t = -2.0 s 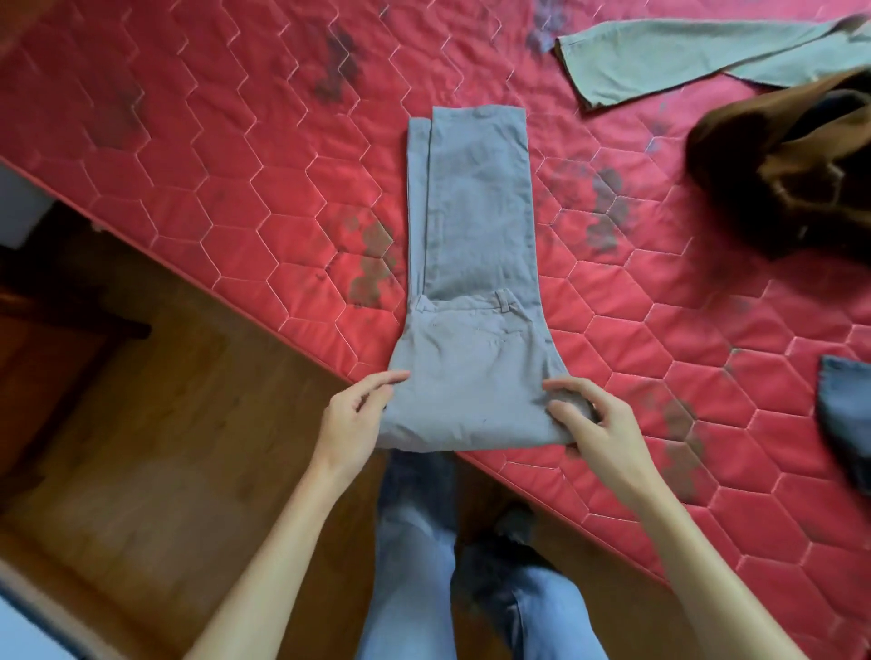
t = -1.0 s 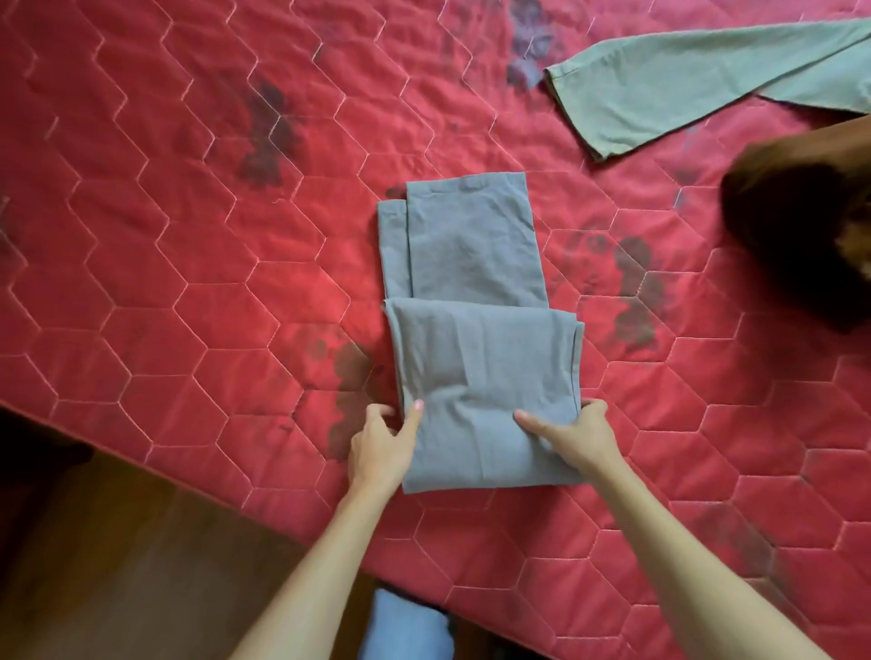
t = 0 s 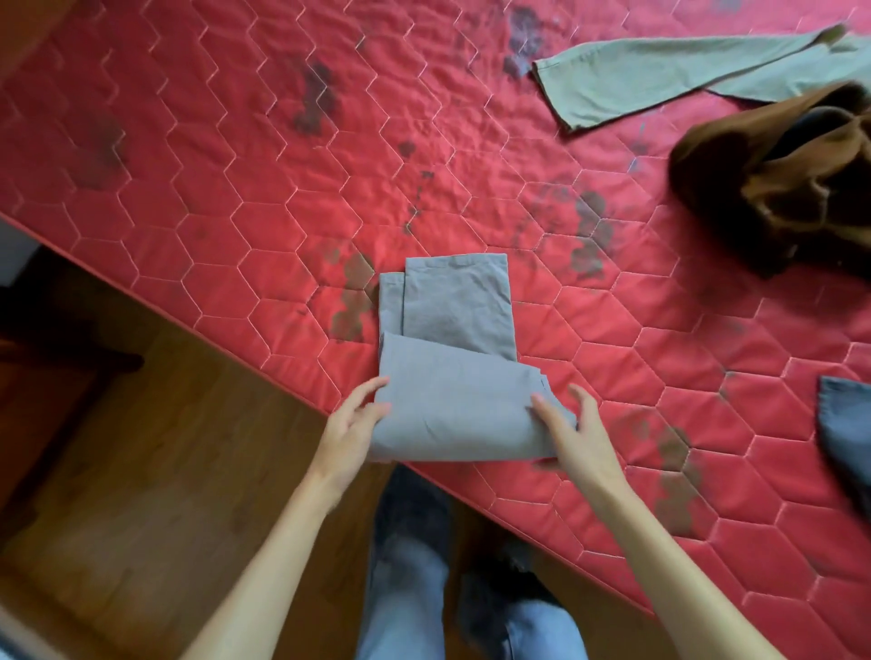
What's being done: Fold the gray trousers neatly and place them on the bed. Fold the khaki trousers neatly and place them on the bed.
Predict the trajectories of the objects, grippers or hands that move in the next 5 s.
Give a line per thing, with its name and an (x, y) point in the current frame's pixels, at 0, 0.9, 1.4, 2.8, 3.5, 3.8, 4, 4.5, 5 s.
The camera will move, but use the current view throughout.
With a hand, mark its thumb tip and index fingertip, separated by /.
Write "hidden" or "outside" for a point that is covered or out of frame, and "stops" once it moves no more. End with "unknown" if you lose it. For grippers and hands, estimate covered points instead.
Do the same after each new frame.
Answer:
gray trousers: (460, 374) (451, 298) (445, 286) (441, 296) (425, 294) stops
khaki trousers: (708, 71) (708, 71) (708, 71) (708, 71) (708, 71) (708, 71) (708, 71) (707, 68) (713, 106)
left hand: (386, 399)/(394, 377) (447, 288)/(452, 251) (407, 272)/(367, 285) (358, 325)/(375, 306) (407, 283)/(360, 278) (418, 238)/(392, 204) (476, 203)/(464, 172) (485, 214)/(472, 184) (486, 185)/(476, 185)
right hand: (535, 397)/(565, 379) (460, 294)/(471, 262) (495, 293)/(530, 283) (493, 345)/(514, 342) (446, 320)/(485, 324) (484, 275)/(516, 268) (542, 211)/(558, 197) (574, 142)/(575, 131) (557, 193)/(540, 190)

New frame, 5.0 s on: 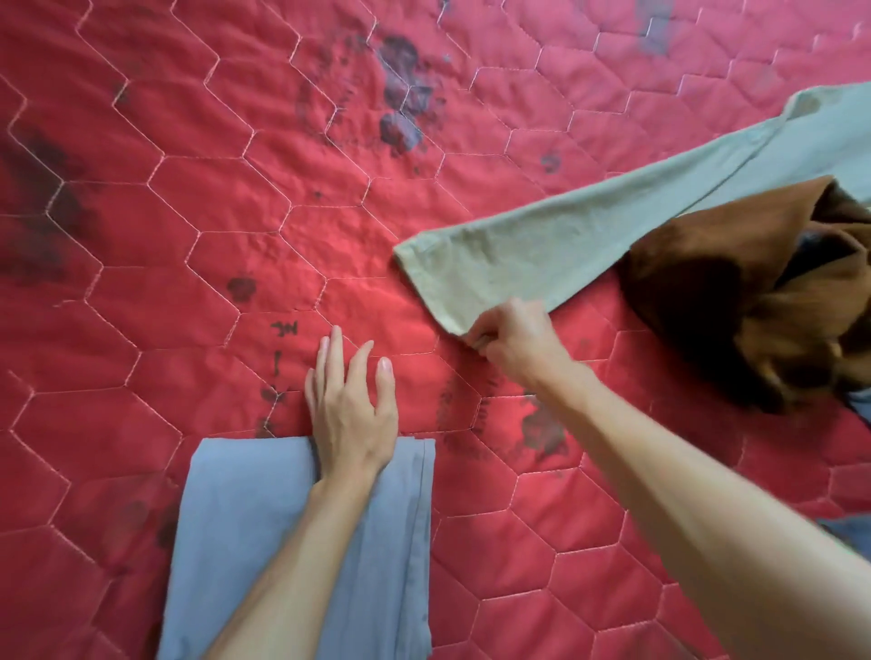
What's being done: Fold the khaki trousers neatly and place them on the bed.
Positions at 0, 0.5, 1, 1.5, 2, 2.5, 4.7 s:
left hand: (385, 362)/(368, 338) (493, 465)/(485, 431) unknown
right hand: (492, 348)/(466, 340) (540, 613)/(559, 537) unknown

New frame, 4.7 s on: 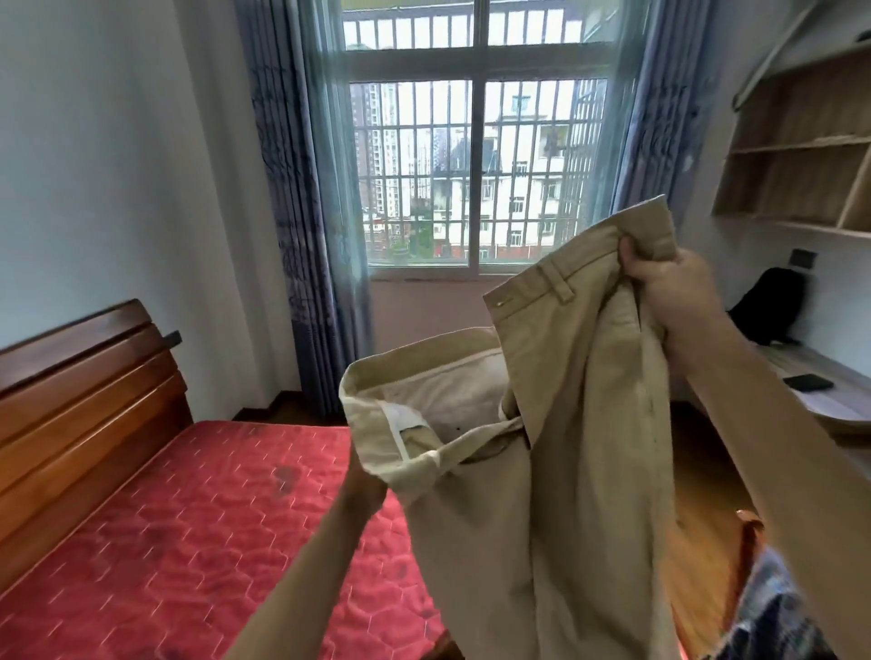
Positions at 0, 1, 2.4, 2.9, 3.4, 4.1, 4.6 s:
khaki trousers: (544, 463) (426, 413) (414, 417) (388, 408) (373, 372) outside outside
left hand: (406, 446)/(391, 455) (412, 236)/(413, 277) (360, 268)/(354, 243) (342, 281)/(330, 255) (342, 261)/(324, 233) outside outside
right hand: (614, 237)/(608, 253) (442, 263)/(435, 271) (471, 239)/(465, 262) (440, 276)/(442, 287) (433, 264)/(417, 247) outside outside

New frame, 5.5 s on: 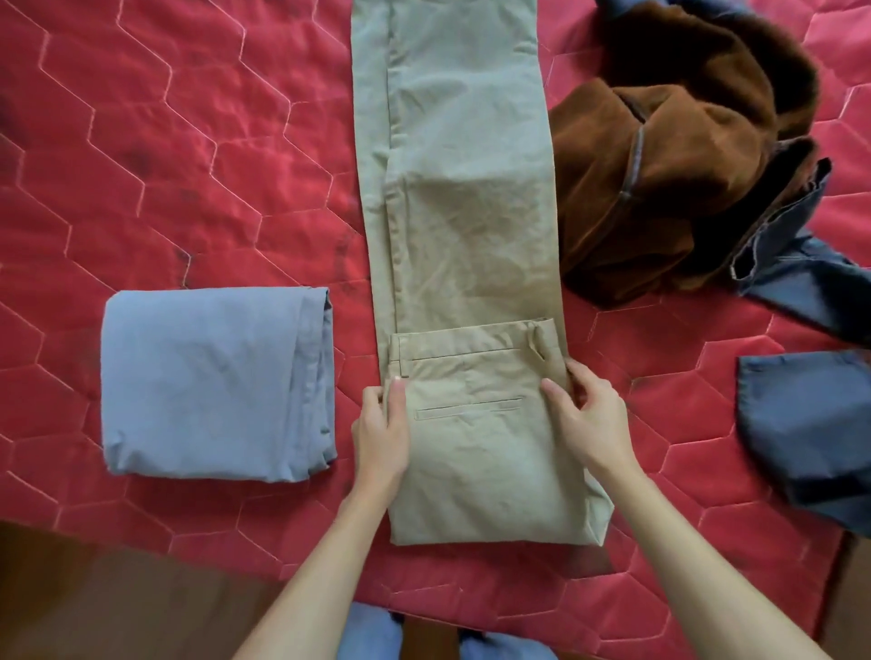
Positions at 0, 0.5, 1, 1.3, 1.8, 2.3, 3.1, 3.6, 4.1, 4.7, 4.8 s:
khaki trousers: (476, 299) (468, 335) (460, 371) (462, 419) (476, 486) (445, 316) (446, 391) (447, 370) (422, 370) (432, 391) (433, 405)
left hand: (395, 379)/(395, 406) (447, 520)/(427, 492) (425, 533)/(396, 542) (420, 603)/(376, 584) (332, 602)/(345, 560) (377, 360)/(353, 352) (398, 464)/(392, 465) (404, 343)/(398, 335) (357, 331)/(337, 326) (393, 477)/(343, 466) (398, 492)/(360, 491)
right hand: (544, 383)/(549, 356) (545, 463)/(552, 473) (544, 551)/(558, 535) (551, 598)/(551, 608) (659, 618)/(592, 572) (507, 382)/(542, 359) (492, 490)/(525, 461) (484, 298)/(512, 302) (470, 324)/(500, 308) (491, 457)/(518, 465) (500, 473)/(518, 484)

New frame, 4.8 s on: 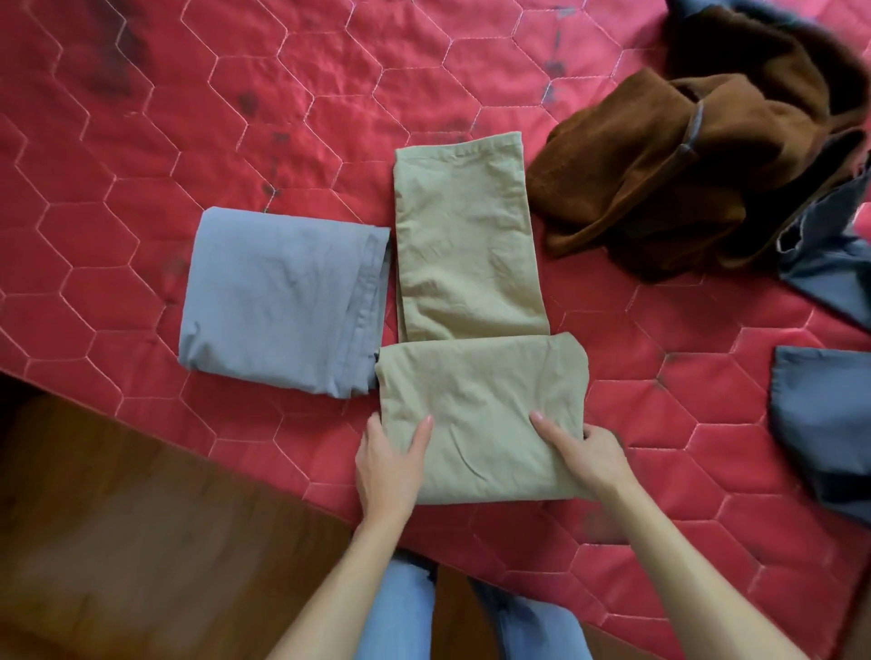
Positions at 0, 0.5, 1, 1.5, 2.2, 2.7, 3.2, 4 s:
khaki trousers: (474, 347) (482, 447) (477, 336) (472, 326) (265, 300) (275, 280) (268, 266) (315, 283)
left hand: (432, 418)/(394, 420) (404, 471)/(385, 467) (403, 313)/(383, 327) (435, 309)/(425, 318) (217, 289)/(187, 279) (210, 242)/(171, 215) (275, 231)/(270, 184) (289, 289)/(258, 234)
right hand: (532, 415)/(545, 436) (556, 474)/(555, 506) (559, 324)/(567, 338) (511, 332)/(527, 324) (297, 323)/(337, 299) (326, 284)/(374, 260) (295, 255)/(304, 200) (318, 343)/(337, 287)

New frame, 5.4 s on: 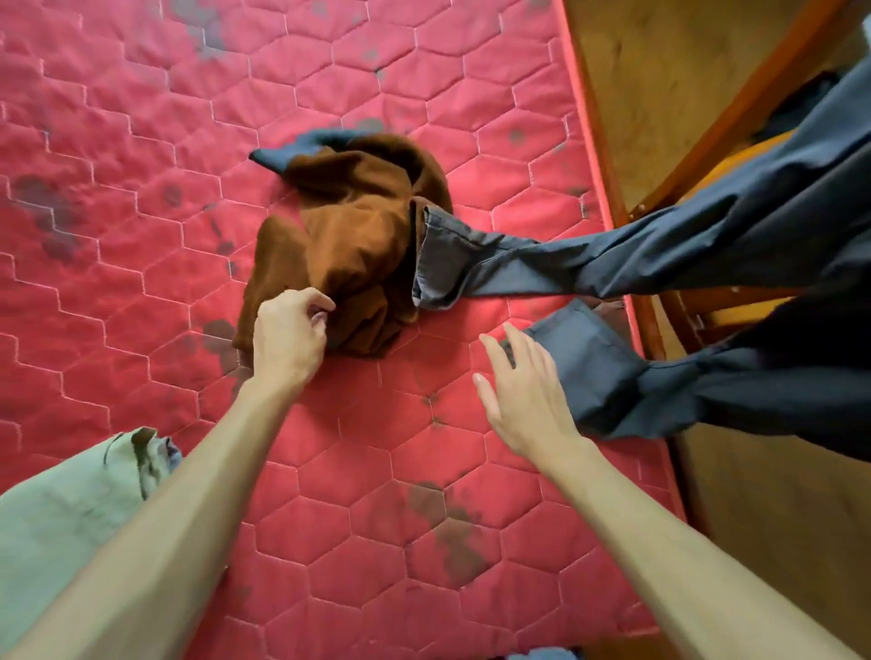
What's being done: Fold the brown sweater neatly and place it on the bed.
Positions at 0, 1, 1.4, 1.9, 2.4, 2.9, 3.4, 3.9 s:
brown sweater: (347, 245) (334, 379) hidden hidden hidden hidden hidden hidden
right hand: (482, 377)/(493, 343) (307, 278)/(399, 242) unknown

